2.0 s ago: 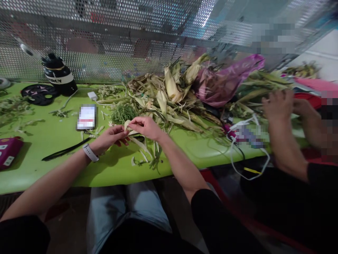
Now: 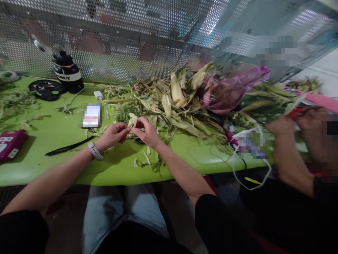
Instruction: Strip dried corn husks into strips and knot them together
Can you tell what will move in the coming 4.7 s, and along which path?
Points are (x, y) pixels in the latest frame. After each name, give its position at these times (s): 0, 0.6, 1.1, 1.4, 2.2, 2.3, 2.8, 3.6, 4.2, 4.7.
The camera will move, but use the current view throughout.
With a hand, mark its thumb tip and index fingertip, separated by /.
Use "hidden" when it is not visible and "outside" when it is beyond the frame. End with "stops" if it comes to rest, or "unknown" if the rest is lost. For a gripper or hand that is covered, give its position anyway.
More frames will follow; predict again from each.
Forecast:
left hand: (132, 130)/(127, 136) (134, 131)/(125, 139) (133, 136)/(128, 141) (133, 131)/(128, 138) (133, 127)/(130, 133) (134, 129)/(130, 133) (134, 132)/(132, 129) (126, 122)/(123, 119) (126, 122)/(125, 119) (131, 128)/(129, 128)
right hand: (130, 129)/(135, 128) (132, 126)/(134, 130) (131, 130)/(133, 132) (132, 126)/(137, 131) (135, 123)/(136, 126) (135, 123)/(135, 125) (135, 122)/(136, 126) (132, 127)/(132, 129) (128, 135)/(125, 133) (131, 131)/(136, 131)

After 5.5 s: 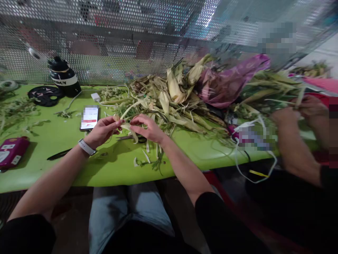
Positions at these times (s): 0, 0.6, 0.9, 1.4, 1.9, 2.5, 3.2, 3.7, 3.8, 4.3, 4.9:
knotted pale corn husk strips: (125, 123) (124, 123) (125, 125) (129, 128) (129, 129) (130, 130) (129, 129) (129, 130) (129, 130) (131, 135) (130, 135)
left hand: (121, 124)/(119, 124) (120, 122)/(114, 119) (123, 126)/(119, 124) (125, 129)/(121, 126) (128, 131)/(122, 128) (130, 132)/(124, 129) (130, 132)/(125, 129) (130, 133)/(131, 133) (130, 133)/(131, 135) (130, 136)/(130, 139) (132, 141)/(134, 143)
right hand: (131, 128)/(132, 128) (145, 127)/(135, 115) (142, 126)/(133, 115) (133, 129)/(139, 136) (130, 134)/(137, 141) (133, 134)/(138, 138) (131, 130)/(135, 136) (128, 130)/(133, 124) (127, 131)/(131, 125) (127, 126)/(130, 127) (122, 104)/(124, 106)

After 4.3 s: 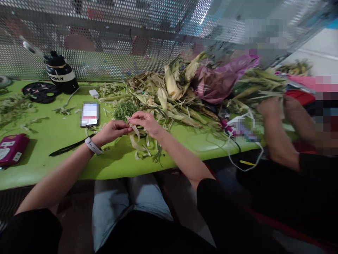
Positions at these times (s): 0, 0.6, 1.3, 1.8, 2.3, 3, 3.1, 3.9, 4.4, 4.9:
knotted pale corn husk strips: (133, 129) (132, 129) (133, 131) (127, 121) (127, 123) (122, 117) (122, 116) (125, 116) stops
left hand: (132, 131)/(131, 134) (134, 134)/(135, 137) (134, 135)/(133, 139) (124, 118)/(128, 120) (134, 128)/(129, 129) (126, 120)/(124, 121) (127, 120)/(124, 120) (129, 120)/(128, 122) (128, 121)/(129, 120) (129, 120)/(131, 121)
right hand: (129, 121)/(131, 122) (124, 98)/(125, 101) (121, 104)/(124, 109) (132, 121)/(134, 123) (135, 118)/(136, 121) (130, 124)/(132, 124) (130, 124)/(132, 124) (121, 133)/(124, 134) (121, 144)/(122, 143) (124, 136)/(124, 138)

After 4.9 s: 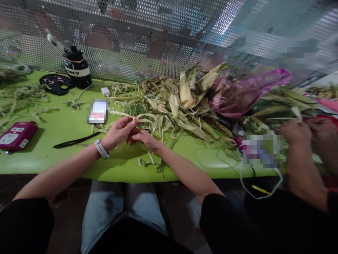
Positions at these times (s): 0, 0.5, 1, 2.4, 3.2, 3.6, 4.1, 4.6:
knotted pale corn husk strips: (135, 120) (136, 119) (134, 120) (141, 132) (137, 126) (134, 126) (135, 123) (136, 122)
left hand: (137, 123)/(139, 124) (137, 123)/(140, 121) (137, 122)/(140, 118) (145, 138)/(134, 145) (140, 127)/(136, 134) (136, 119)/(135, 126) stops
right hand: (129, 138)/(129, 140) (131, 130)/(133, 133) (128, 135)/(131, 139) (139, 122)/(137, 124) (142, 127)/(146, 129) (141, 125)/(144, 127) (139, 127)/(141, 132) (143, 121)/(144, 130)

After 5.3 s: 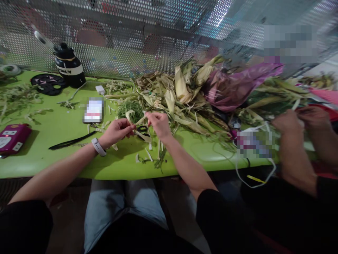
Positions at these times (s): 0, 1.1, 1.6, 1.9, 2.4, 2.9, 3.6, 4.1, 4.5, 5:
knotted pale corn husk strips: (134, 123) (134, 122) (133, 123) (128, 116) (126, 117) (120, 114) (131, 117) (129, 114) (127, 115) (133, 118)
left hand: (137, 127)/(133, 131) (136, 125)/(133, 130) (138, 129)/(135, 132) (125, 113)/(131, 116) (126, 115)/(126, 118) (121, 111)/(120, 111) (131, 121)/(130, 120) (128, 117)/(124, 115) (125, 116)/(124, 113) (132, 126)/(133, 125)
right hand: (142, 113)/(145, 125) (135, 119)/(142, 129) (138, 118)/(142, 122) (143, 116)/(142, 115) (131, 124)/(134, 129) (127, 126)/(129, 126) (136, 118)/(136, 121) (131, 121)/(137, 114) (130, 125)/(132, 127) (135, 119)/(136, 120)

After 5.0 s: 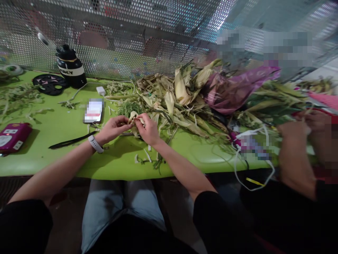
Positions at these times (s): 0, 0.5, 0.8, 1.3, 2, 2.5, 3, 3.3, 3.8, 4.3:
knotted pale corn husk strips: (133, 119) (129, 116) (124, 113) (123, 114) (121, 116) (126, 118) (130, 119) (127, 120) (125, 120) (129, 120)
left hand: (132, 127)/(132, 126) (128, 119)/(125, 116) (122, 112)/(117, 110) (122, 112)/(119, 114) (119, 111)/(116, 112) (126, 117)/(125, 116) (132, 122)/(133, 120) (127, 117)/(123, 118) (124, 117)/(118, 117) (130, 121)/(122, 119)
right hand: (134, 120)/(136, 121) (128, 127)/(134, 114) (130, 125)/(138, 106) (134, 120)/(143, 108) (133, 125)/(131, 117) (128, 128)/(128, 128) (135, 119)/(137, 125) (137, 115)/(135, 113) (135, 128)/(131, 126) (135, 121)/(136, 132)

